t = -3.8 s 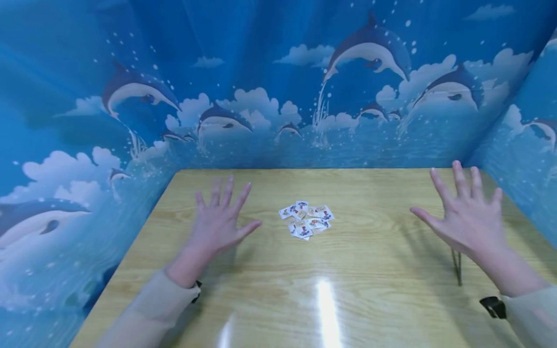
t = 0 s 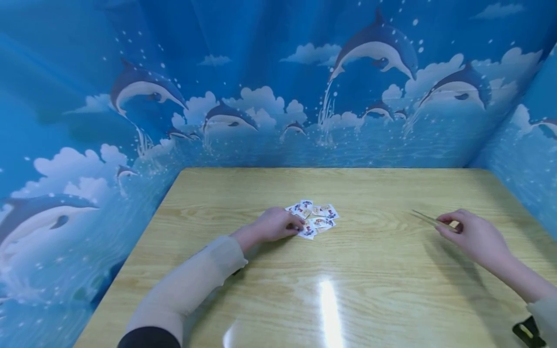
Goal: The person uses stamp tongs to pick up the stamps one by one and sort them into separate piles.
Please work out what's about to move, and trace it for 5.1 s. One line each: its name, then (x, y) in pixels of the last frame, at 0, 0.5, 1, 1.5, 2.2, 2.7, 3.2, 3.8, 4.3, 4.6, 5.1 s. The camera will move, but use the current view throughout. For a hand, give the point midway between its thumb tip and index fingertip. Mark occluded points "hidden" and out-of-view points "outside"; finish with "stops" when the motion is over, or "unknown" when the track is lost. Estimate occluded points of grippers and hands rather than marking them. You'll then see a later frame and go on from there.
metal stamp tongs: (435, 221) (373, 213) (346, 224) (338, 229) (335, 229) (331, 226) (332, 226) (344, 219) (380, 205) (395, 201) (407, 200)
white illustrated postage stamp: (308, 231) (308, 231) (308, 231) (308, 231) (308, 231) (308, 229) (309, 230) (323, 222) (354, 200) (370, 195) (381, 193)
right hand: (436, 225) (374, 214) (347, 225) (339, 230) (334, 230) (332, 227) (332, 229) (346, 220) (382, 205) (397, 200) (407, 199)

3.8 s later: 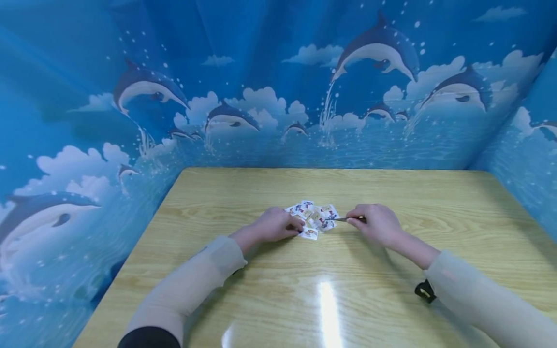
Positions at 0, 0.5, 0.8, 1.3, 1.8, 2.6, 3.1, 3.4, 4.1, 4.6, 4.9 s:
metal stamp tongs: (346, 219) (382, 205) (397, 201) (407, 201) (416, 203) (417, 205) (419, 206) (420, 206) (425, 202) (389, 197) (363, 195)
white illustrated postage stamp: (325, 222) (356, 200) (371, 196) (383, 194) (393, 197) (395, 198) stops
right hand: (347, 221) (383, 205) (398, 201) (408, 200) (417, 203) (419, 205) (421, 207) (421, 208) (425, 202) (389, 197) (364, 195)

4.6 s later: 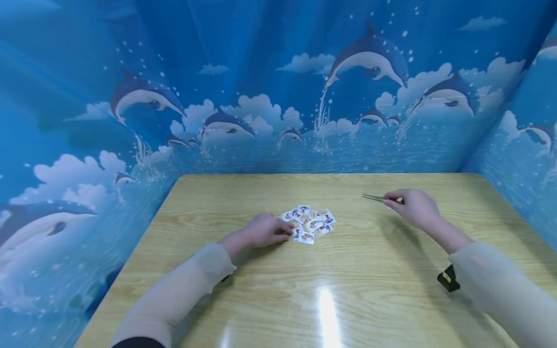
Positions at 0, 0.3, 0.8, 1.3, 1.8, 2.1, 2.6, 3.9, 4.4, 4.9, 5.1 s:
metal stamp tongs: (383, 199) (358, 198) (333, 201) (316, 211) (308, 211) (309, 212) (309, 213) (310, 212) (316, 197) (341, 193) (352, 197)
white illustrated postage stamp: (297, 232) (297, 232) (297, 232) (297, 232) (297, 232) (297, 232) (296, 232) (295, 229) (298, 210) (321, 206) (332, 209)
left hand: (291, 237) (291, 238) (292, 239) (291, 241) (291, 241) (291, 240) (290, 240) (289, 240) (289, 240) (293, 225) (293, 224)
right hand: (383, 200) (359, 198) (334, 201) (317, 212) (310, 211) (310, 211) (310, 211) (312, 212) (318, 195) (343, 192) (354, 196)

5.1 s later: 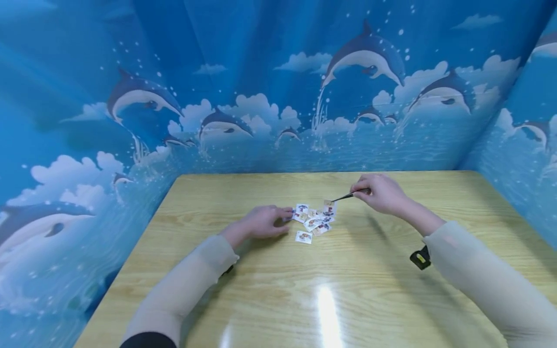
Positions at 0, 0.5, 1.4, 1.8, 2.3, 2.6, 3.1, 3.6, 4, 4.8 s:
metal stamp tongs: (350, 195) (383, 198) (428, 192) (426, 192) (420, 193) (420, 193) (419, 196) (419, 196) (423, 201) (425, 218)
white illustrated postage stamp: (330, 208) (359, 211) (406, 207) (404, 206) (401, 207) (402, 207) (401, 209) stops
right hand: (352, 194) (384, 197) (431, 191) (427, 190) (421, 192) (421, 192) (420, 194) (420, 194) (423, 200) (425, 218)

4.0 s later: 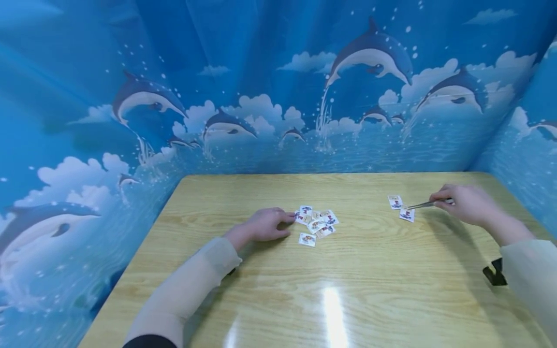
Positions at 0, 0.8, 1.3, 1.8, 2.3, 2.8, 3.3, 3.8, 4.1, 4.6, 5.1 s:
metal stamp tongs: (431, 204) (433, 221) (439, 218) (417, 204) (379, 197) (340, 195) (326, 209) (325, 216) (324, 214) (321, 208) (321, 207)
right hand: (431, 203) (434, 221) (439, 219) (416, 206) (379, 196) (340, 196) (326, 210) (326, 215) (324, 214) (322, 208) (322, 206)

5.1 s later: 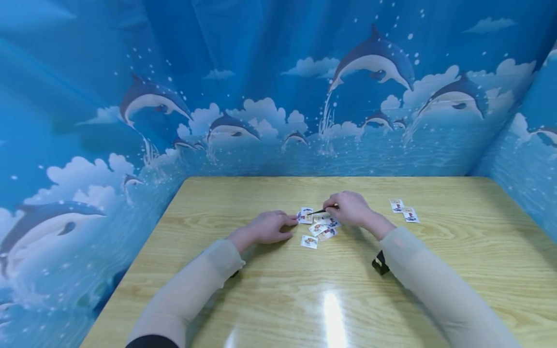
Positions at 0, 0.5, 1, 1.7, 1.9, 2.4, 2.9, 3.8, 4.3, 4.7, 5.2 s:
metal stamp tongs: (324, 210) (348, 205) (379, 231) (376, 241) (375, 240) (371, 236) (381, 244) (369, 235) (371, 241) (369, 239) (377, 237)
white illustrated postage stamp: (305, 217) (323, 213) (352, 241) (352, 251) (353, 251) (353, 249) (352, 248) (348, 245) (347, 246) (346, 245) (352, 241)
left hand: (295, 229) (296, 229) (319, 244) (336, 263) (336, 263) (339, 264) (338, 264) (339, 264) (338, 263) (339, 265) (336, 259)
right hand: (324, 209) (349, 204) (380, 232) (375, 241) (374, 240) (371, 236) (381, 244) (370, 234) (372, 240) (371, 239) (379, 235)

